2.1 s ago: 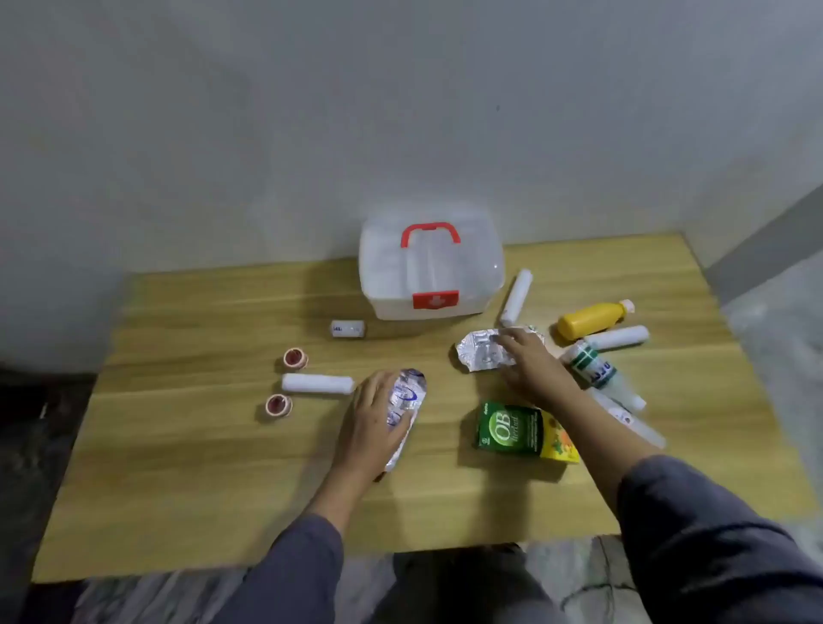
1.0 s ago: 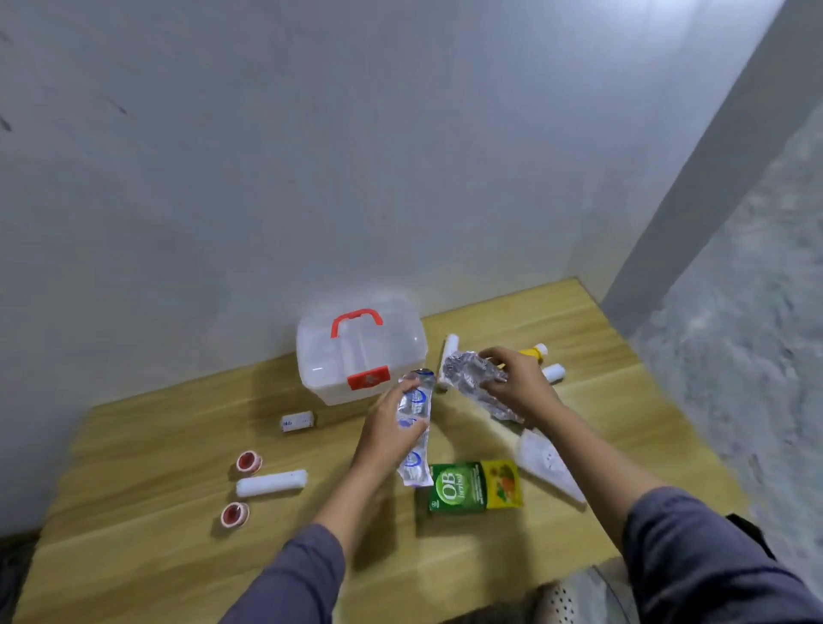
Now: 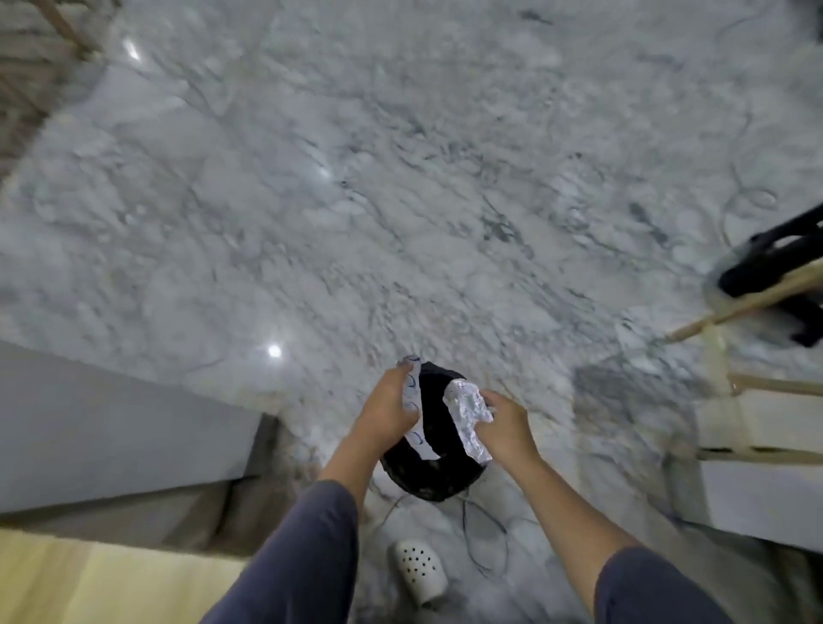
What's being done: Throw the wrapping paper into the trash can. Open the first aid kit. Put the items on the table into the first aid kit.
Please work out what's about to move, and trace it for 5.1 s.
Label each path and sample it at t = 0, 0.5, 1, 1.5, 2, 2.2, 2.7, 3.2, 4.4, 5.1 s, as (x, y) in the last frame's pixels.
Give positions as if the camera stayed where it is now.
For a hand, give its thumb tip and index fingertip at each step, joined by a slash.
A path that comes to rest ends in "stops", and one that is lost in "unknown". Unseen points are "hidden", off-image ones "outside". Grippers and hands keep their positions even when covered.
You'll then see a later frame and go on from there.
silver foil wrapper: (468, 417) (428, 432) (428, 432) hidden hidden hidden hidden hidden hidden hidden
left hand: (409, 407)/(408, 364) (396, 407)/(371, 371) (56, 557)/outside unknown
right hand: (486, 428)/(478, 395) (445, 412)/(462, 382) (172, 478)/(184, 389) outside unknown

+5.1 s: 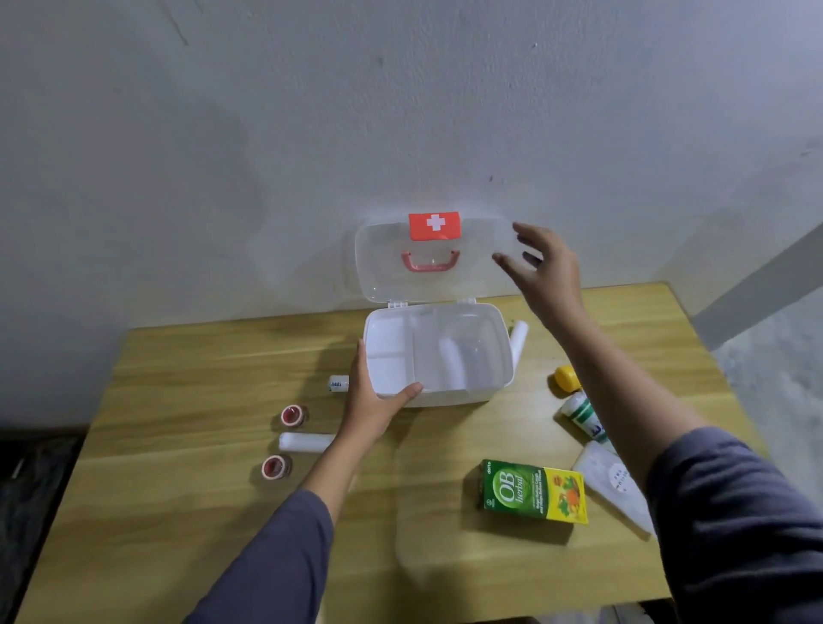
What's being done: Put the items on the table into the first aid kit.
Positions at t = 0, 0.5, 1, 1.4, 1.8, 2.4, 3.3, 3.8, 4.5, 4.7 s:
green and yellow medicine box: (534, 491) (528, 495) (500, 340) (475, 333) (455, 345) (451, 344) (453, 350) stops
clear flat plastic case with round label: (616, 485) (616, 485) (616, 485) (616, 485) hidden hidden hidden (619, 485) (576, 408) (508, 348)
right hand: (494, 255)/(510, 230) (501, 523)/(496, 455) (467, 365)/(477, 306) (480, 359)/(478, 302) (446, 375)/(442, 321) (446, 362)/(458, 324) (496, 343)/(503, 325) (594, 498)/(650, 470) (559, 438)/(594, 401) (510, 376)/(526, 331)

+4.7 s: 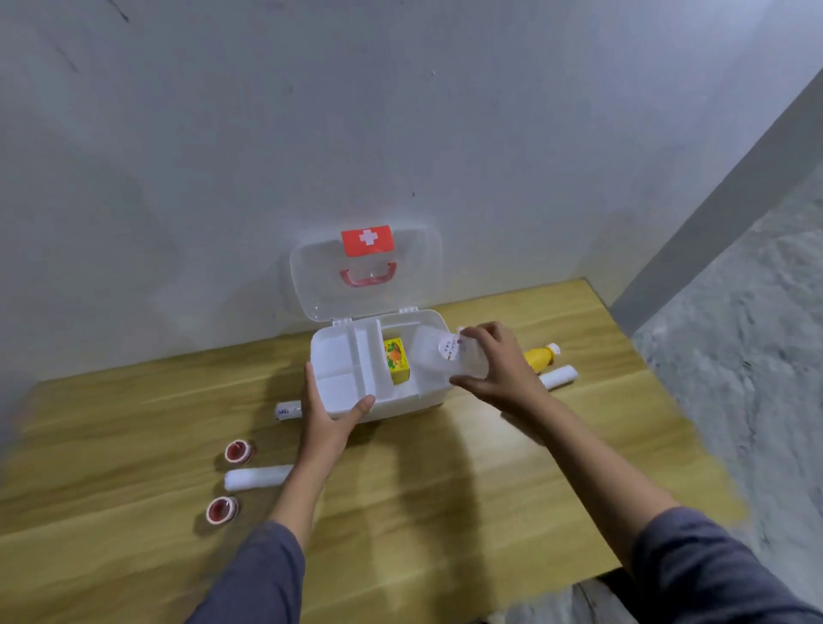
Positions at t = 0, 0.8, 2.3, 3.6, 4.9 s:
clear flat plastic case with round label: (449, 352) (403, 349) (391, 352) stops
clear bottle with green label: (538, 412) (538, 412) (476, 359) (403, 377) (403, 377)
yellow bottle with white cap: (539, 358) (539, 358) (539, 358) (516, 366) (424, 370)
right hand: (454, 379)/(463, 334) (396, 356)/(416, 330) (467, 380)/(474, 349) (509, 379)/(497, 356) (428, 378)/(425, 360)

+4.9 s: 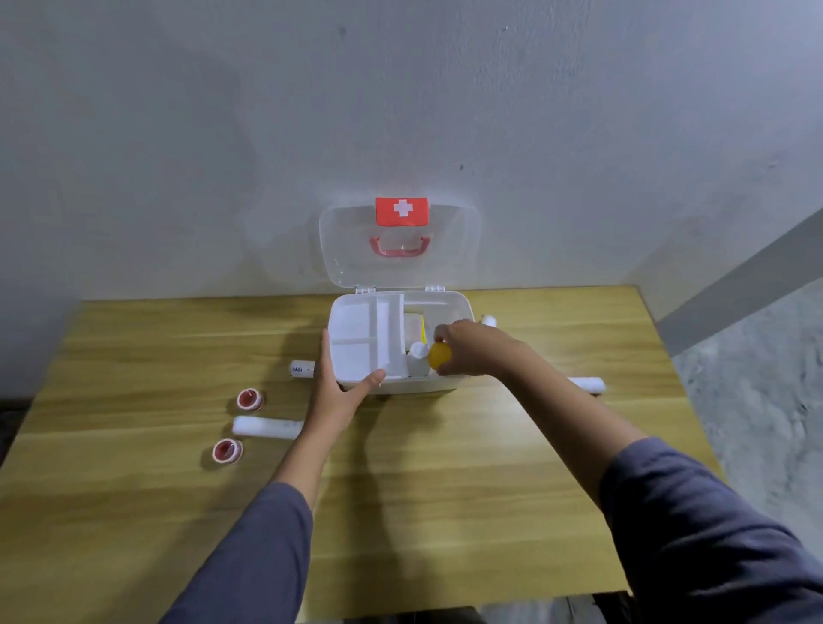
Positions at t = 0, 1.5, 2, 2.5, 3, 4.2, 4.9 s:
long white bandage roll: (584, 385) (584, 385) (565, 378) (492, 327) (520, 318) (460, 316) (462, 328)
long white bandage roll: (489, 323) (489, 323) (489, 323) (485, 324) (512, 313) (449, 304) (447, 314)
left hand: (386, 370)/(329, 328) (384, 370)/(331, 327) (380, 371)/(327, 330) (379, 373)/(325, 331) (383, 372)/(328, 330) (385, 371)/(328, 329) (338, 430)/(290, 378)
right hand: (444, 364)/(444, 345) (503, 353)/(507, 334) (536, 366)/(584, 366) (471, 338)/(501, 316) (494, 325)/(520, 293) (449, 318)/(449, 303) (468, 324)/(471, 303)

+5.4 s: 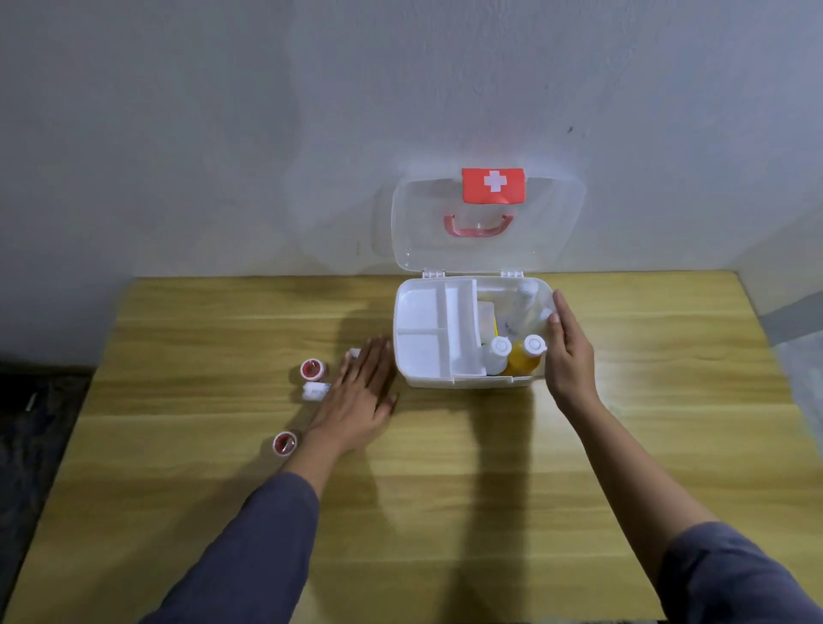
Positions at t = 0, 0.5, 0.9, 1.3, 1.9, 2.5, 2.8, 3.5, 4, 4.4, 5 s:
long white bandage roll: (324, 392) (312, 387) (305, 391) (337, 391) (475, 299) (463, 304) (465, 327) stops
short white bandage roll with label: (356, 354) (379, 358) (369, 345) (417, 342) (421, 347) stops
red and white tape roll: (312, 369) (312, 369) (312, 369) (312, 369) (312, 369) (312, 369) (312, 369) (317, 358) (415, 292) (443, 295) (434, 293)
red and white tape roll: (284, 444) (284, 444) (284, 444) (284, 444) (284, 444) (284, 444) (284, 444) (319, 380) (402, 311) (432, 310) (415, 311)
left hand: (395, 391)/(386, 340) (390, 368)/(378, 355) (384, 350)/(361, 347) (431, 343)/(411, 327) (483, 280)/(472, 305) (479, 322)/(466, 290) (418, 336)/(395, 307) (336, 363)/(310, 342) (428, 296)/(420, 269) (452, 306)/(446, 278) (418, 319)/(420, 299)

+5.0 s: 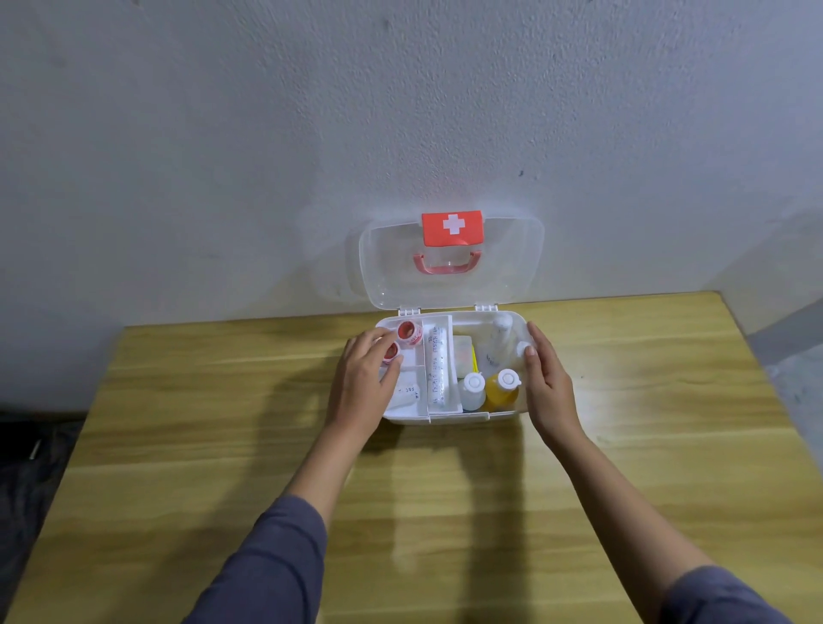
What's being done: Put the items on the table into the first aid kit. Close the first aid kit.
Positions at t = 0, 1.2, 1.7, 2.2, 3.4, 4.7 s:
first aid kit with clear lid and red handle: (453, 364) (453, 364) (455, 365) (459, 355) (459, 355) (464, 325)
clear bottle with green label: (472, 391) (472, 391) (472, 391) hidden hidden (483, 345)
yellow bottle with white cap: (503, 389) (503, 389) (503, 389) hidden hidden (514, 343)
long white bandage roll: (437, 364) (437, 364) (437, 364) (437, 364) (437, 364) (453, 330)
short white bandage roll with label: (404, 394) (404, 394) (404, 394) (404, 394) (404, 394) (410, 348)
red and white tape roll: (408, 332) (408, 332) (408, 332) (408, 332) (408, 332) (417, 299)
red and white tape roll: (388, 351) (388, 354) (388, 354) (388, 354) (388, 354) (402, 316)
left hand: (394, 358)/(396, 338) (407, 401)/(363, 359) (426, 412)/(385, 361) (430, 410)/(384, 362) (419, 412)/(381, 364) (440, 352)/(397, 295)
right hand: (530, 346)/(527, 321) (512, 284)/(522, 254) (451, 238)/(450, 219) (464, 402)/(463, 383) (463, 410)/(474, 370) (503, 355)/(540, 303)

